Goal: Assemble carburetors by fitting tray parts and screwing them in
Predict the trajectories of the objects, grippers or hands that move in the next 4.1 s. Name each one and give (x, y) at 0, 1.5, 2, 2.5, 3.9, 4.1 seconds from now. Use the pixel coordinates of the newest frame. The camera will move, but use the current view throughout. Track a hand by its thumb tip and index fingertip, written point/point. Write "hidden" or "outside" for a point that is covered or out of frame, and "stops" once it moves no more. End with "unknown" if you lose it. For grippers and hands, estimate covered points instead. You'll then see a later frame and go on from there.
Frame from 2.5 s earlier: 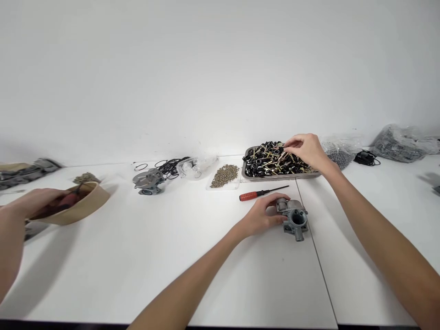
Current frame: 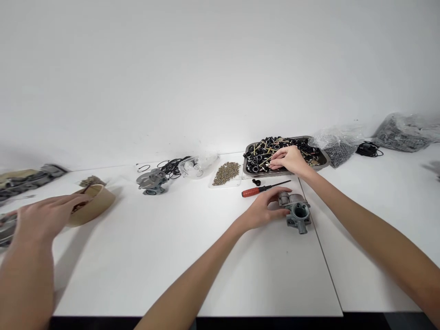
brass shaft with black lever: (274, 165) (290, 178) (290, 179) (290, 185) (291, 187) (282, 186)
left hand: (291, 210)/(291, 191) (272, 185)/(282, 180) (277, 184)/(281, 183) (280, 189)/(283, 175) (290, 191)/(295, 182) (279, 191)/(282, 182)
right hand: (270, 162)/(271, 161) (308, 171)/(311, 170) (307, 170)/(311, 171) (300, 176)/(301, 174) (290, 190)/(290, 185) (294, 180)/(288, 184)

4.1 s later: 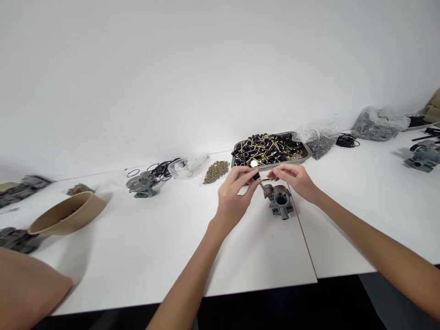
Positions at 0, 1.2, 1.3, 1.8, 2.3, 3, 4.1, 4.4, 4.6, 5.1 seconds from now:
gray metal carburetor: (279, 201) (270, 224) (270, 224) (270, 225) (270, 226) (270, 227) (266, 225) stops
red-handled screwdriver: (252, 182) (252, 182) (252, 182) (252, 182) (252, 182) (252, 182) (247, 188) (247, 187) (248, 187) (203, 174)
brass shaft with black lever: (262, 178) (245, 228) (244, 231) (246, 231) (261, 229) (260, 232) stops
left hand: (258, 182)/(261, 174) (239, 228)/(234, 230) (240, 230)/(233, 233) (242, 231)/(237, 233) (253, 231)/(257, 228) (255, 234)/(255, 233) (246, 193)/(246, 190) (244, 192)/(245, 190) (245, 192)/(245, 190) (192, 161)/(198, 169)
right hand: (273, 172)/(269, 176) (256, 203)/(253, 204) (256, 204)/(253, 205) (254, 206)/(252, 207) (255, 208)/(252, 208) (254, 209)/(251, 209) (266, 180)/(263, 182) (287, 133)/(286, 135) (292, 135)/(290, 135) (298, 155)/(298, 154)

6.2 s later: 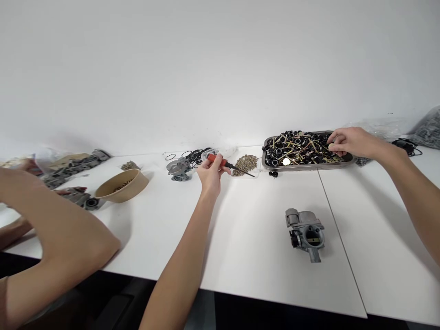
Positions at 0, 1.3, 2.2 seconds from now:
right hand: (329, 148)/(328, 147) (309, 233)/(313, 238) (302, 200)/(301, 196)

